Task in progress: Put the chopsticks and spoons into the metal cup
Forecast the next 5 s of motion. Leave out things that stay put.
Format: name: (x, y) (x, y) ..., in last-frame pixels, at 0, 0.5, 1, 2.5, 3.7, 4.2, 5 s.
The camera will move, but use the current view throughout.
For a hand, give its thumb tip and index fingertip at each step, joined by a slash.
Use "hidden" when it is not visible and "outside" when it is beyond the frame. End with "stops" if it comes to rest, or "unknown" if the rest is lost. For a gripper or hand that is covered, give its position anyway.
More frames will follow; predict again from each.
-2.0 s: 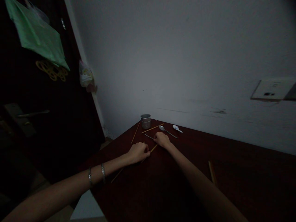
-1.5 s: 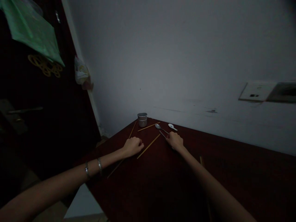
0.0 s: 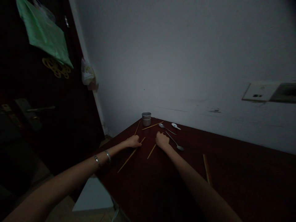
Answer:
light wooden chopstick: (131, 154) (167, 141) (240, 160) (244, 171) (227, 188) (222, 189) (215, 188)
light wooden chopstick: (154, 146) (174, 144) (220, 161) (229, 170) (221, 187) (217, 187) (215, 187)
left hand: (141, 145)/(137, 147) (165, 126)/(162, 131) (222, 138)/(218, 141) (233, 149)/(228, 151) (205, 140)/(201, 145) (207, 147)/(201, 151) (205, 144)/(198, 147)
right hand: (158, 138)/(158, 136) (175, 131)/(177, 125) (220, 143)/(218, 136) (233, 144)/(229, 145) (215, 153)/(217, 157) (211, 157)/(218, 161) (207, 160)/(214, 162)

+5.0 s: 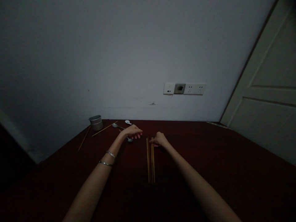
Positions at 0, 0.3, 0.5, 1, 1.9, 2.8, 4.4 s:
brown wooden chopstick: (84, 138) (84, 138) (84, 138) (84, 138) (84, 138) hidden (138, 122)
light wooden chopstick: (105, 129) (105, 129) (105, 129) (105, 129) (105, 129) (104, 129) (148, 127)
right hand: (149, 143)/(153, 143) (148, 143)/(153, 144) (148, 143)/(153, 144) (149, 141)/(153, 142) (115, 126)/(115, 127) (104, 130)/(104, 132) (152, 126)/(146, 125)

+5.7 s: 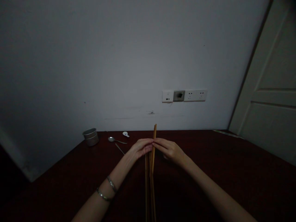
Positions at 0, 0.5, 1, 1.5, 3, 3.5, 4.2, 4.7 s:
brown wooden chopstick: (153, 151) (157, 151) (160, 159) (161, 163) (160, 182) stops
light wooden chopstick: (154, 151) (158, 151) (162, 159) (163, 163) (162, 182) stops
left hand: (153, 141)/(153, 140) (157, 143)/(159, 142) (162, 147)/(164, 148) (163, 151)/(164, 151) (138, 140)/(138, 142) (137, 141)/(136, 143) stops
right hand: (161, 149)/(153, 145) (164, 133)/(162, 131) (163, 133)/(162, 135) (161, 137)/(160, 136) (153, 157)/(157, 154) (156, 159)/(157, 157) (154, 160)/(157, 159) (153, 158)/(157, 158)

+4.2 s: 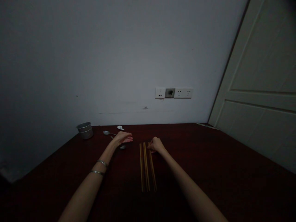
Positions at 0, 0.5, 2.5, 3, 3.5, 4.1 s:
long thin-handled metal spoon: (120, 145) (120, 145) (119, 145) (117, 139) (116, 134) (143, 127)
left hand: (132, 135)/(131, 136) (132, 135)/(131, 136) (118, 142)/(117, 144) unknown
right hand: (147, 149)/(150, 148) (146, 147)/(150, 147) (162, 134)/(161, 139) stops

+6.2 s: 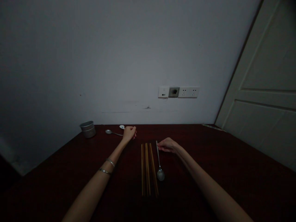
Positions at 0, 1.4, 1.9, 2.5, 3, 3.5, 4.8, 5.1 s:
wide-handled metal spoon: (114, 133) (114, 133) (114, 133) (114, 133) (114, 133) (115, 134) (123, 116) (140, 117)
left hand: (135, 127)/(136, 132) (132, 132)/(133, 136) (132, 132)/(133, 137) (132, 133)/(133, 138) (116, 124)/(116, 126) (112, 134)/(115, 134) (123, 117)/(123, 117) (141, 117)/(141, 117)
right hand: (156, 145)/(158, 146) (155, 148)/(156, 148) (155, 149)/(156, 149) (165, 137)/(164, 139) (168, 141)/(166, 140) stops

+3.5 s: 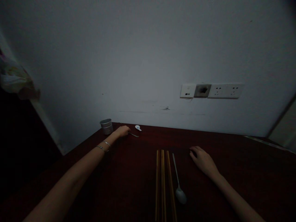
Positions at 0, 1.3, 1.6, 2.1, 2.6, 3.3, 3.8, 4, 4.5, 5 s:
wide-handled metal spoon: (130, 133) (139, 117) (158, 119) (172, 139) (181, 149) (190, 166) (187, 174) stops
left hand: (128, 133)/(130, 134) (139, 117)/(139, 118) (159, 119)/(159, 119) (176, 140)/(174, 141) (184, 150)/(182, 150) (175, 136)/(176, 143) (158, 132)/(159, 136) (157, 132)/(159, 136) (156, 134)/(158, 138) (156, 135)/(157, 139)
right hand: (191, 152)/(189, 150) (192, 152)/(189, 150) (192, 152)/(189, 149) (192, 153)/(189, 149) (189, 130)/(185, 130) (186, 141)/(186, 141) (181, 150)/(183, 151) (181, 154)/(183, 154) (183, 155)/(183, 156) (183, 156)/(183, 156)

